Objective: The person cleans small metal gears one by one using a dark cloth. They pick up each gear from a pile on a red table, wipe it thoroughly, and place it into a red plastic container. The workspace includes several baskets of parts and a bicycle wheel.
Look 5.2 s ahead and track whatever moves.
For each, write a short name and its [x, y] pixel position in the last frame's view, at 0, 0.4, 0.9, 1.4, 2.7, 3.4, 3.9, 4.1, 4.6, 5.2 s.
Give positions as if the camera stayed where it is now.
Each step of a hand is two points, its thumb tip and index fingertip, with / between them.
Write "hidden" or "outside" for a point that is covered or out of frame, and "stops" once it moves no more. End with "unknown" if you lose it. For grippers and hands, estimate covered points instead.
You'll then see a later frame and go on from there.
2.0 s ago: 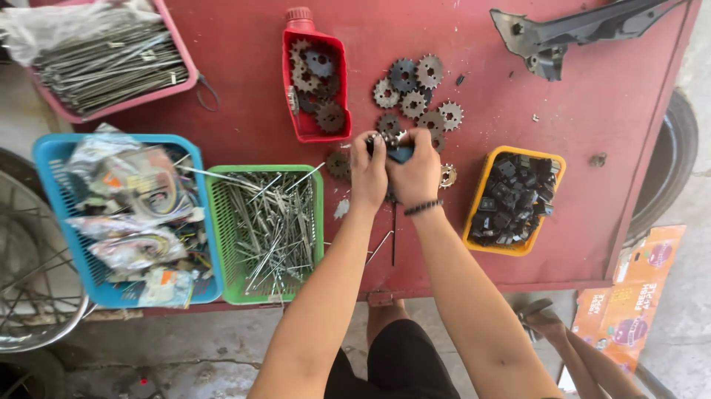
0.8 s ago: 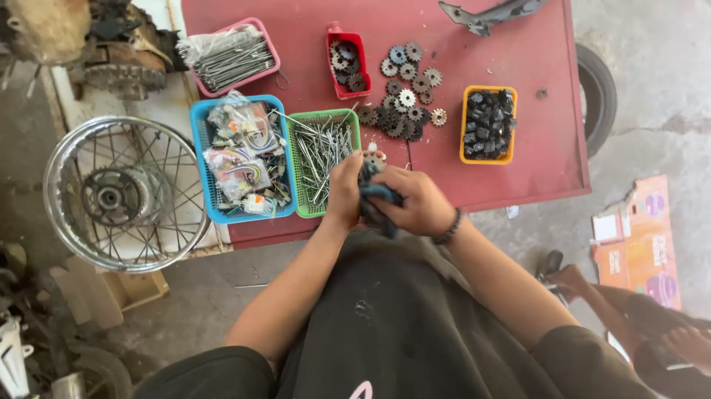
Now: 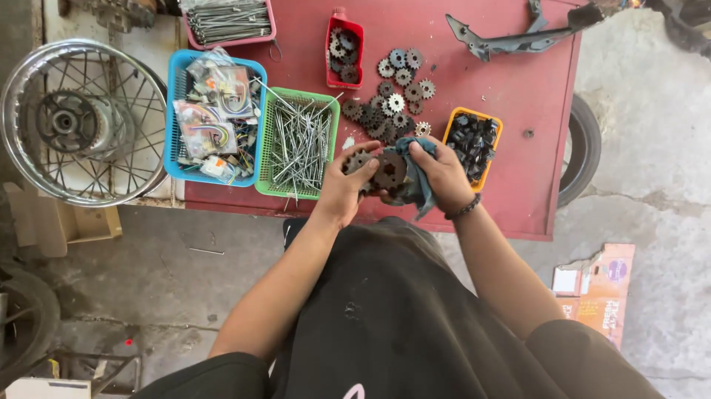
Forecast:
dark blue cloth: [418, 172] [357, 177] [312, 183] [314, 157] [342, 152] [336, 158] [356, 158] [379, 133] [374, 95] [361, 144]
small brown metal gear: [389, 170] [356, 161] [311, 149] hidden hidden hidden [339, 130] [363, 96] [368, 51] [368, 51]
small grey metal gear: [359, 166] hidden hidden hidden hidden hidden hidden hidden [358, 117] hidden
left hand: [378, 158]/[375, 141] [336, 140]/[363, 146] [309, 128]/[322, 149] [308, 124]/[320, 137] [338, 137]/[352, 141] [321, 135]/[330, 134] [331, 111]/[347, 120] [368, 89]/[365, 98] [347, 93]/[352, 103] [351, 96]/[374, 109]
right hand: [408, 145]/[403, 146] [361, 184]/[359, 161] [307, 181]/[308, 166] [323, 139]/[327, 130] [344, 171]/[341, 149] [334, 157]/[345, 140] [357, 143]/[371, 149] [373, 115]/[370, 91] [374, 75]/[376, 85] [365, 150]/[368, 136]

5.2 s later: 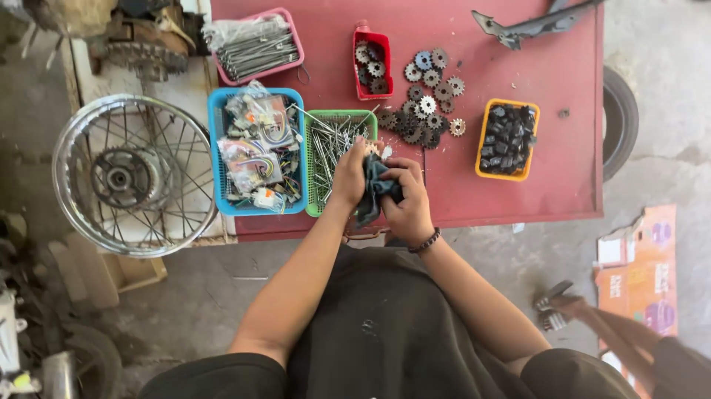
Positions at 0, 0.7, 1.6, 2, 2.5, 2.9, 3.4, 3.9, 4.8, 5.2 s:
dark blue cloth: [377, 185] [361, 217] [415, 186] [399, 208] [363, 212] [371, 202] [424, 172] [429, 165] [374, 179] [375, 179]
small grey metal gear: hidden hidden [398, 198] [376, 170] [362, 174] hidden hidden hidden hidden hidden
left hand: [360, 140]/[384, 146] [350, 176]/[375, 200] [378, 163]/[411, 181] [363, 160]/[383, 175] [342, 167]/[366, 172] [356, 170]/[380, 190] [390, 153]/[404, 165] [387, 147]/[422, 153] [351, 164]/[380, 193] [352, 159]/[371, 177]
right hand: [381, 189]/[383, 177] [368, 225]/[364, 211] [423, 192]/[419, 178] [399, 226]/[399, 218] [365, 227]/[362, 213] [374, 207]/[373, 195] [430, 169]/[427, 163] [430, 170]/[434, 155] [381, 190]/[382, 182] [367, 194]/[377, 189]

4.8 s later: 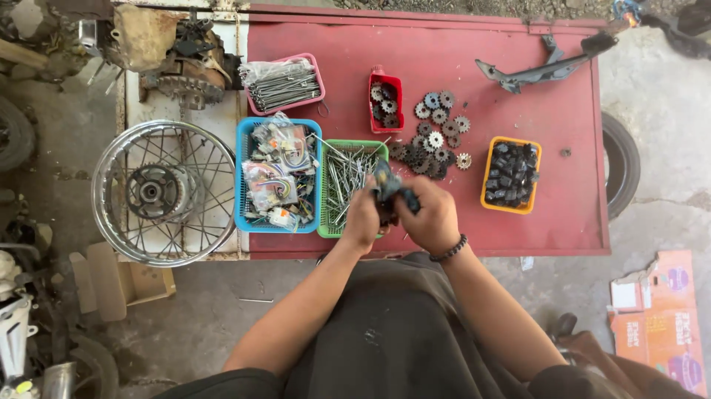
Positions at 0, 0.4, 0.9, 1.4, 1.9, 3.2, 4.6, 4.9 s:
dark blue cloth: [390, 188] [391, 189] [442, 168] [422, 152] [419, 165] [450, 197] [402, 215] [426, 217]
small grey metal gear: hidden hidden [417, 166] [385, 100] stops
small dark metal gear: hidden hidden hidden [408, 155] hidden hidden [391, 196] [409, 181]
left hand: [368, 175]/[394, 203] [369, 171]/[386, 189] [418, 141]/[408, 150] [402, 134]/[406, 133] [390, 151]/[416, 172] [443, 185]/[446, 182] [367, 171]/[394, 179] [404, 169]/[403, 177]
right hand: [397, 199]/[398, 191] [383, 202]/[392, 198] [434, 144]/[425, 131] [421, 123]/[424, 134] [416, 176]/[430, 151] [443, 206]/[438, 186] [399, 197]/[402, 191] [423, 182]/[422, 203]

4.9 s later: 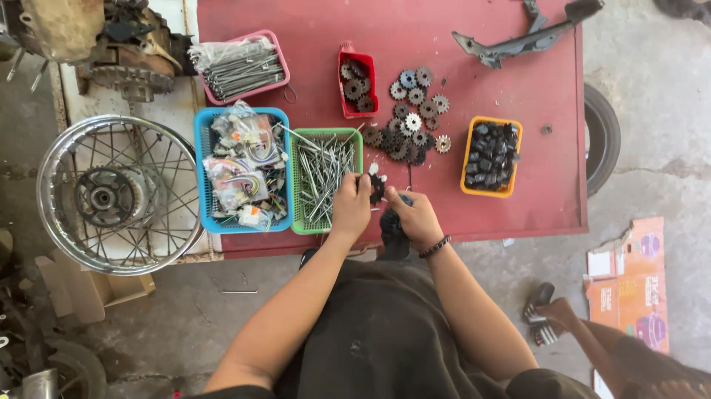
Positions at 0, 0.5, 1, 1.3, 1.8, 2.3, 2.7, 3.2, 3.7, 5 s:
dark blue cloth: [393, 227] [377, 137] [373, 148] [364, 150] [392, 161] [439, 233] [412, 215] [428, 242] [392, 259] [453, 244]
small dark metal gear: [375, 187] [356, 118] [353, 103] stops
small dark metal gear: hidden hidden hidden hidden [377, 156] [368, 219] [387, 231] [389, 228] [391, 225] [417, 221]
left hand: [368, 176]/[368, 183] [361, 134]/[355, 142] [368, 163]/[362, 166] [367, 166]/[368, 172] [368, 179]/[364, 182] [351, 203]/[369, 196] [377, 203]/[394, 202] [398, 206]/[414, 212] [377, 212]/[394, 213] [396, 200]/[423, 198]
right hand: [388, 190]/[388, 212] [372, 118]/[378, 124] [359, 148]/[382, 137] [357, 154]/[367, 138] [383, 169]/[389, 157] [435, 214]/[440, 209] [408, 226]/[420, 199] [436, 261]/[425, 237] [404, 268]/[390, 257] [452, 239]/[445, 217]

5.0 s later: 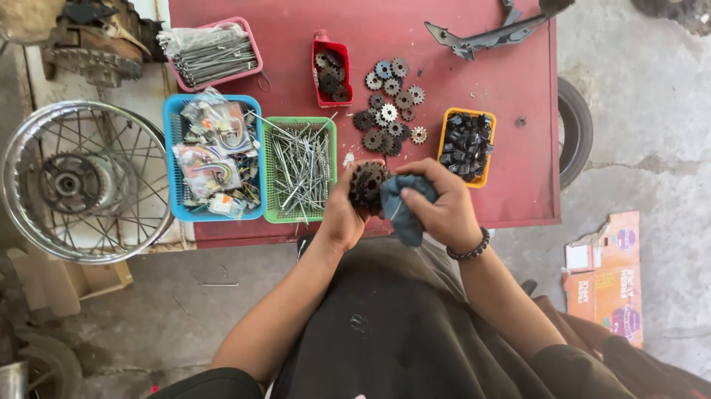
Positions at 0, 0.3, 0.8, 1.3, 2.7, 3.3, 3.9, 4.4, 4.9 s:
dark blue cloth: [404, 203] [408, 187] [396, 204] [359, 215] [374, 179] [362, 126] [350, 121] [322, 141] [360, 164]
small dark metal gear: [370, 184] [377, 182] [388, 179] [355, 187] [338, 170] [343, 101] [326, 41] hidden hidden
rusty brown metal gear: hidden hidden hidden hidden hidden [321, 124] [323, 113] [331, 140] [341, 176]
left hand: [348, 163]/[377, 162] [380, 173]/[397, 166] [374, 166]/[392, 169] [347, 169]/[362, 176] [333, 152]/[346, 147] [331, 116]/[326, 113] [312, 103]/[321, 100] [307, 126]/[330, 143] [337, 146]/[358, 163]
right hand: [403, 197]/[395, 173] [401, 198]/[412, 165] [403, 219]/[394, 200] [367, 224]/[356, 208] [375, 171]/[374, 163] [347, 111]/[346, 96] [341, 96]/[345, 105] [325, 165]/[329, 144] [362, 176]/[360, 160]

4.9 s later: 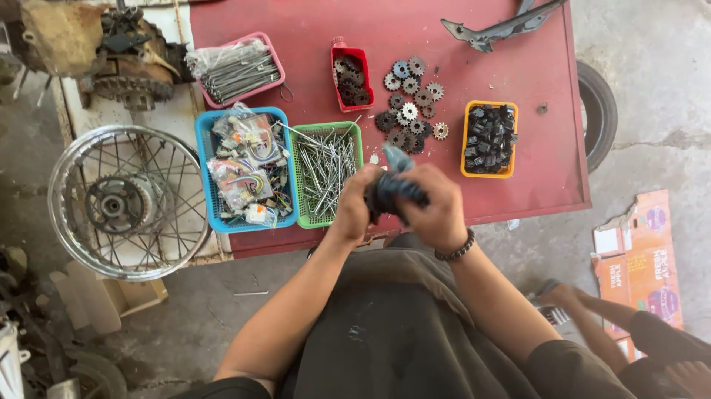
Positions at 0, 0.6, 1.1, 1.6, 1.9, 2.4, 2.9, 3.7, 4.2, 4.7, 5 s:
dark blue cloth: [396, 185] [418, 161] [401, 182] [413, 167] [425, 171] [432, 166] [421, 176] [410, 187] [405, 194] [404, 169] [424, 137]
rusty brown metal gear: [375, 196] [407, 197] [383, 183] [390, 196] [385, 187] [405, 178] [390, 195] [388, 191] [388, 189] [391, 148] [393, 129]
rusty brown metal gear: hidden hidden hidden hidden hidden [370, 176] [382, 200] hidden hidden hidden [368, 136]
left hand: [370, 167]/[391, 182] [393, 163]/[411, 182] [373, 156]/[391, 170] [378, 167]/[400, 185] [371, 164]/[398, 171] [392, 167]/[397, 154] [374, 158]/[398, 158] [376, 159]/[403, 165] [369, 161]/[398, 175] [366, 139]/[404, 146] [392, 137]/[386, 108]
right hand: [398, 196]/[396, 181] [420, 178]/[413, 168] [401, 198]/[394, 190] [420, 173]/[415, 164] [416, 179]/[417, 172] [444, 151]/[436, 152] [412, 176]/[423, 149] [406, 178]/[423, 145] [399, 211]/[398, 193] [395, 177]/[404, 188] [408, 128]/[409, 108]

